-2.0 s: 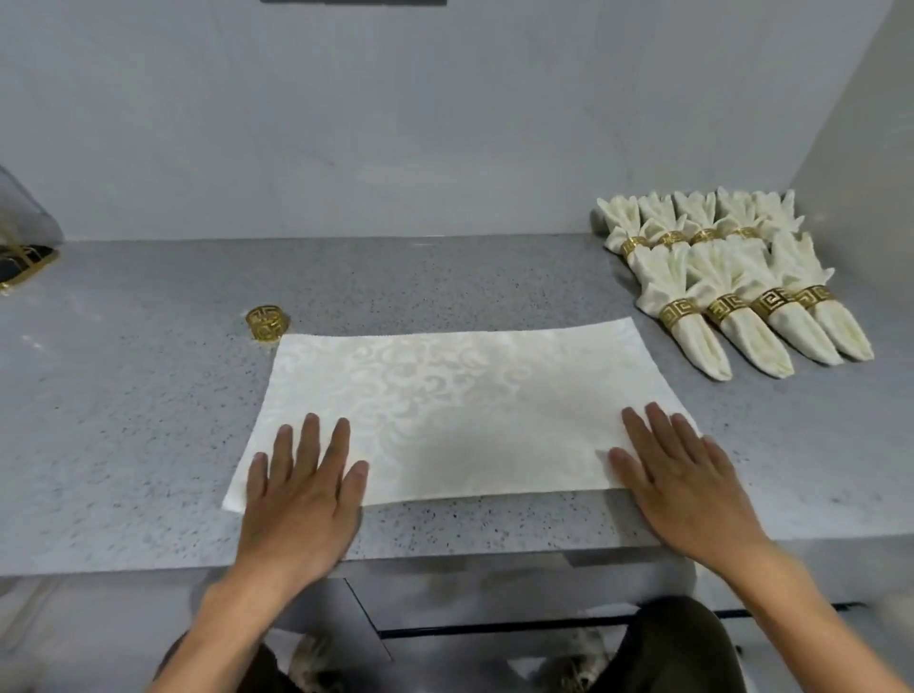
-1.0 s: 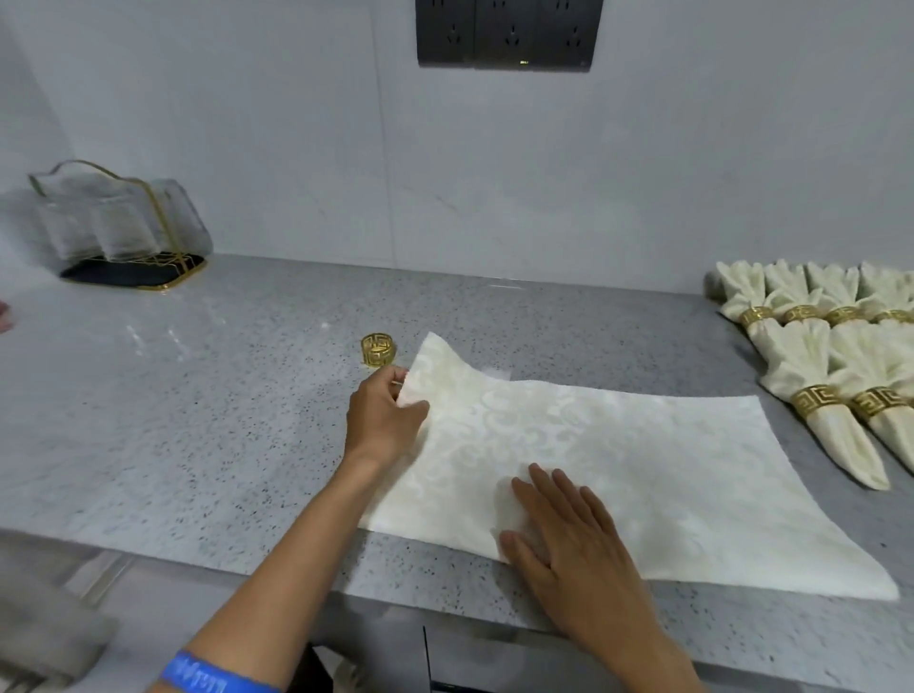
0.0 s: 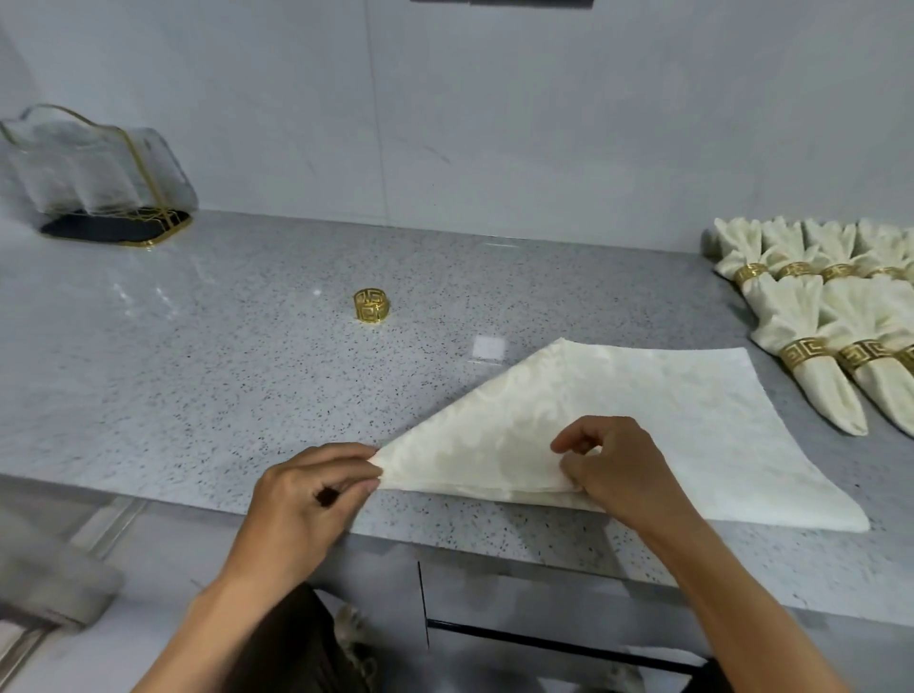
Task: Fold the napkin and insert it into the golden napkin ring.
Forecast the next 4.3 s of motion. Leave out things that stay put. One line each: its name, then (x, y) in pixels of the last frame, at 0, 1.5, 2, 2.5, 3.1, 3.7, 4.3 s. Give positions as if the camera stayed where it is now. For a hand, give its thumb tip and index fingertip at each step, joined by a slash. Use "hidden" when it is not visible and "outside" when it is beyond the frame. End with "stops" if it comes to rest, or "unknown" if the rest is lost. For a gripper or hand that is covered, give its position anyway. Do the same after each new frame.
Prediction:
cream patterned cloth napkin: (628, 426) (644, 430) (644, 430) (604, 432) (617, 426) (585, 436) (572, 435)
left hand: (379, 487)/(382, 474) (522, 441)/(507, 384) (526, 447)/(521, 393) (555, 451)/(545, 453) (577, 502)/(560, 493) (596, 505)/(597, 475) (593, 505)/(583, 501)
right hand: (567, 463)/(548, 452) (523, 391)/(527, 366) (557, 382)/(559, 345) (743, 403)/(763, 412) (721, 391)/(739, 401) (648, 520)/(641, 498) (650, 422)/(657, 381)

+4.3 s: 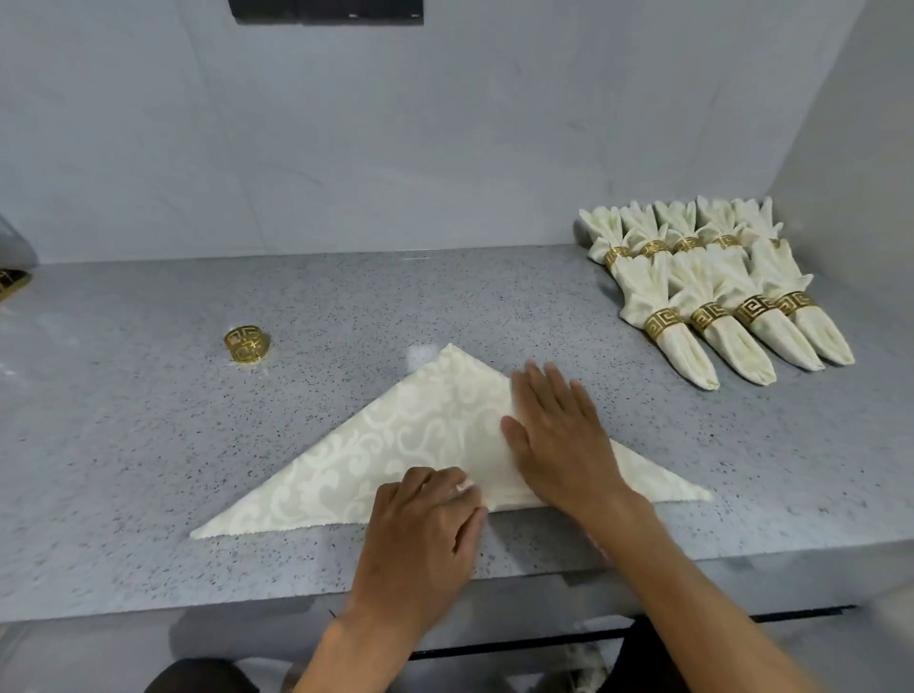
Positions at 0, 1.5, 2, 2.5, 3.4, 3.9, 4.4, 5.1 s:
cream patterned cloth napkin: (451, 446) (519, 436) (529, 438) (540, 434) (484, 456) (462, 430) (445, 422) (456, 436)
left hand: (478, 511)/(474, 508) (405, 441)/(404, 467) (429, 410)/(415, 435) (448, 416)/(429, 410) (431, 513)/(430, 503) (427, 513)/(417, 511) (410, 488)/(413, 487) (508, 549)/(498, 564)
right hand: (525, 417)/(531, 375) (523, 507)/(546, 544) (522, 501)/(520, 501) (526, 499)/(526, 512) (606, 596)/(583, 549) (534, 389)/(534, 394) (490, 359)/(483, 358) (510, 424)/(508, 445)

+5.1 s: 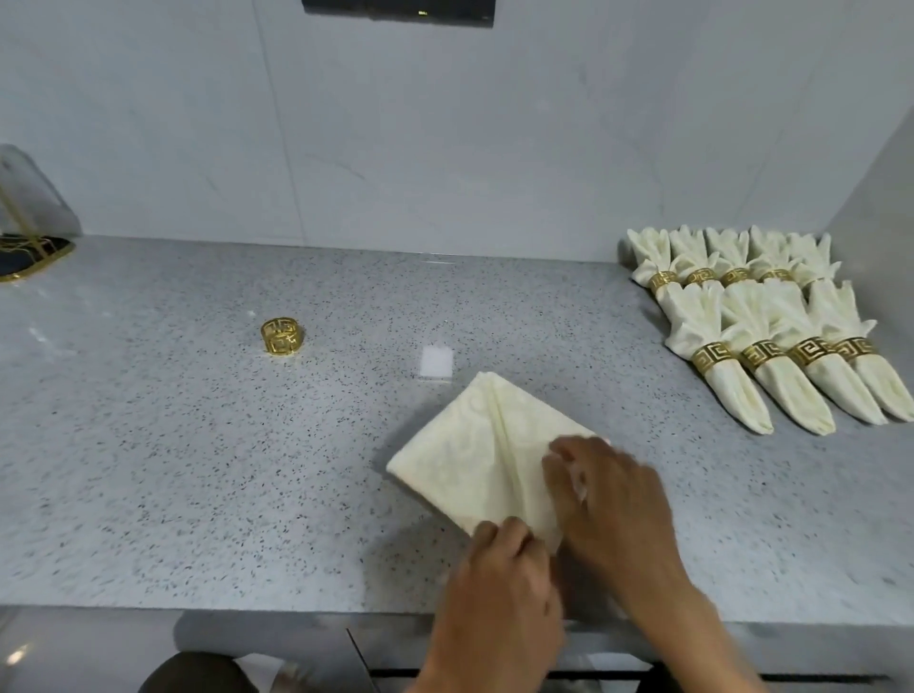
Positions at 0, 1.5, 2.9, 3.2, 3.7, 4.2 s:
cream patterned cloth napkin: (497, 457) (519, 477) (530, 502) (498, 510) (517, 530) (516, 505)
left hand: (546, 585)/(534, 600) (490, 475)/(489, 430) (490, 484)/(478, 480) (507, 511)/(476, 479) (503, 532)/(498, 480) (509, 526)/(506, 490)
right hand: (556, 451)/(551, 473) (559, 512)/(546, 504) (467, 641)/(470, 595) (530, 638)/(511, 567) (568, 628)/(540, 588) (553, 531)/(549, 518)

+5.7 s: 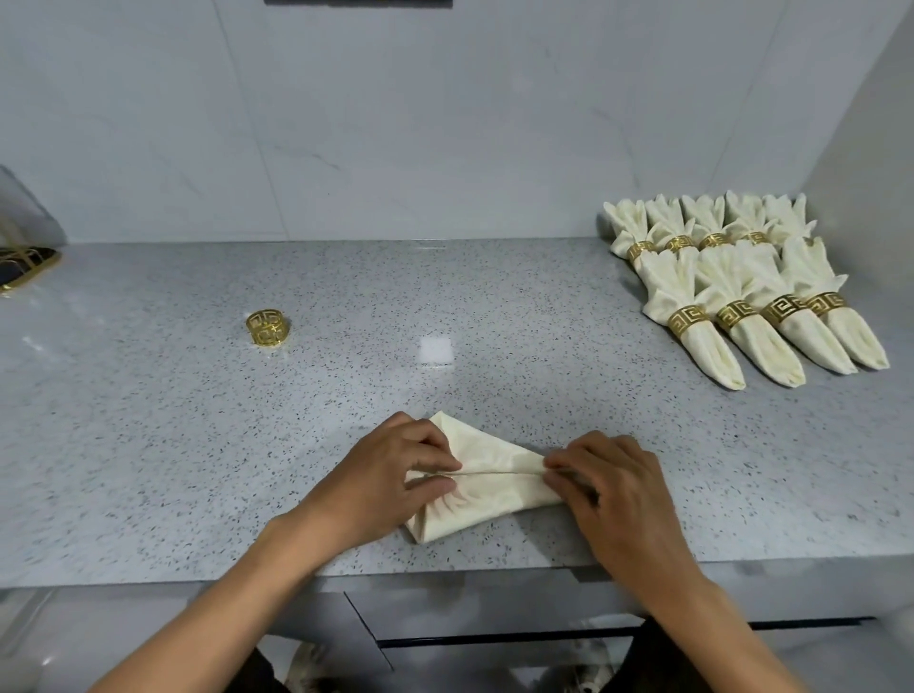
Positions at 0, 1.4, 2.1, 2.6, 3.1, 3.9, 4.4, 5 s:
cream patterned cloth napkin: (478, 479) (482, 559) (465, 459) (496, 453) (483, 449) (488, 421) (501, 420) (489, 421)
left hand: (457, 478)/(465, 460) (436, 599)/(456, 567) (464, 440)/(454, 438) (491, 468)/(490, 407) (463, 501)/(485, 455) (457, 413)/(466, 389) (470, 442)/(494, 397) (465, 431)/(486, 389)
right hand: (554, 470)/(547, 466) (548, 576)/(540, 563) (505, 450)/(502, 395) (545, 442)/(553, 397) (526, 480)/(511, 458) (553, 427)/(547, 423) (590, 438)/(567, 420) (498, 442)/(495, 385)

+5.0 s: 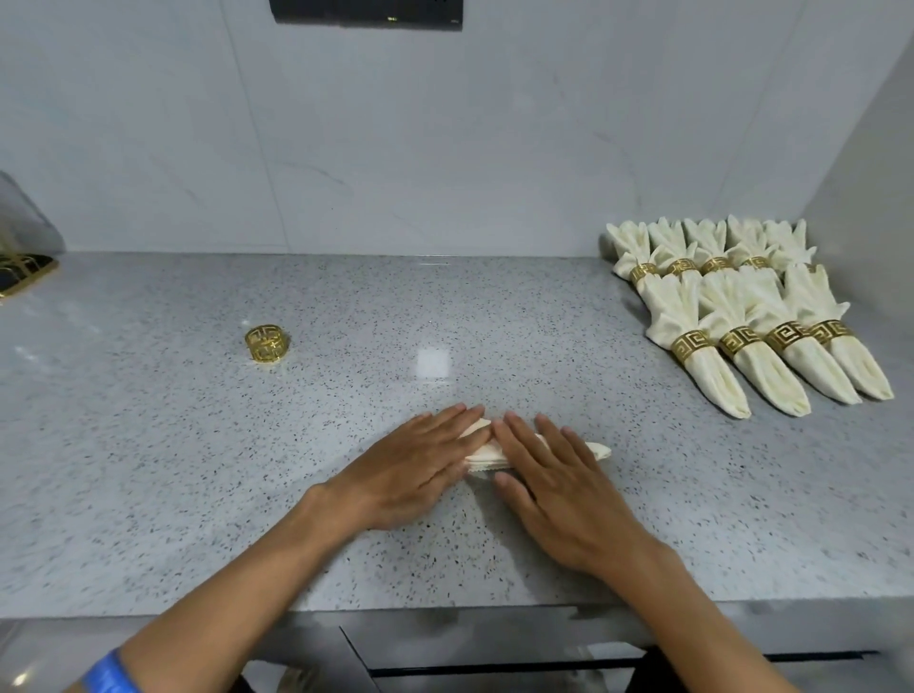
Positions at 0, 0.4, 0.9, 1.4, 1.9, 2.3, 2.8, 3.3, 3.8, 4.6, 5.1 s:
cream patterned cloth napkin: (493, 447) (474, 440) (500, 437) (497, 431) (501, 432) (488, 430) (497, 436) (510, 447) (517, 450) (521, 467) (512, 443)
golden napkin ring: (266, 343) (352, 370) (475, 409) (482, 429) (645, 431) (519, 426) (519, 432) (535, 453) (505, 448) (522, 447) (516, 426)
left hand: (467, 457)/(490, 414) (296, 342)/(286, 319) (468, 441)/(474, 431) (465, 456)/(478, 424) (483, 462)/(487, 439) (487, 450)/(486, 421) (495, 436)/(493, 424) (526, 456)/(532, 415) (503, 462)/(499, 438) (527, 473)/(505, 388) (502, 445)/(491, 408)
right hand: (502, 471)/(499, 410) (488, 483)/(474, 422) (484, 474)/(474, 418) (478, 442)/(480, 400) (627, 457)/(645, 422) (509, 450)/(517, 426) (510, 436)/(508, 429) (541, 473)/(533, 424) (557, 469)/(561, 437) (531, 472)/(534, 396) (525, 455)/(542, 429)

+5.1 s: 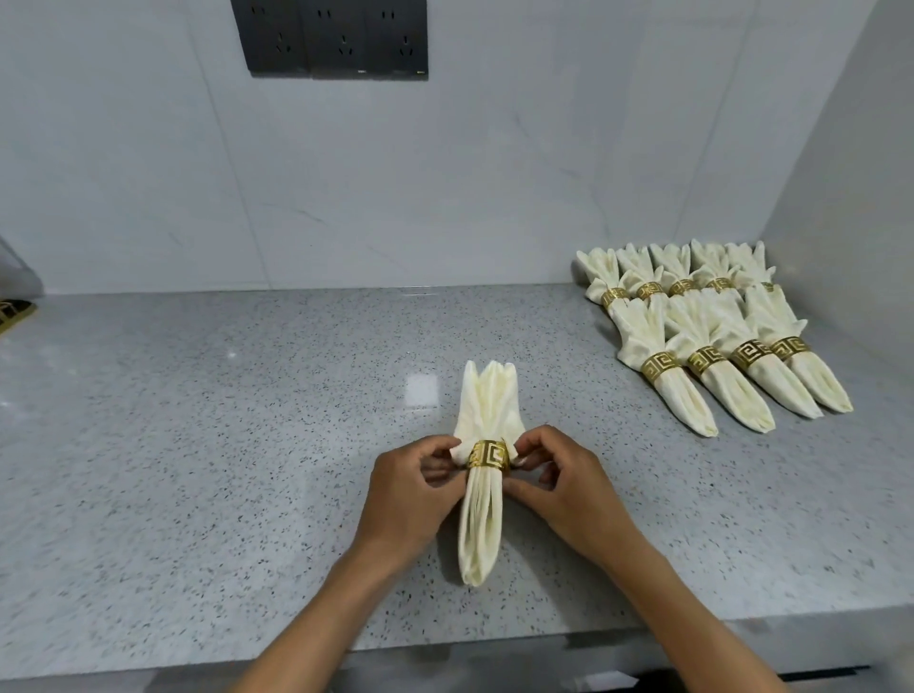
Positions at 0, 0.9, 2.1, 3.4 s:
cream patterned cloth napkin: (486, 472) (493, 462) (489, 455) (495, 421)
golden napkin ring: (488, 454) (496, 445) (488, 440) (512, 435)
left hand: (476, 474)/(464, 437) (483, 461)/(476, 439) (476, 456)/(467, 431) (465, 485)/(473, 484)
right hand: (499, 483)/(514, 456) (505, 463)/(517, 410) (503, 448)/(510, 458) (520, 442)/(537, 463)

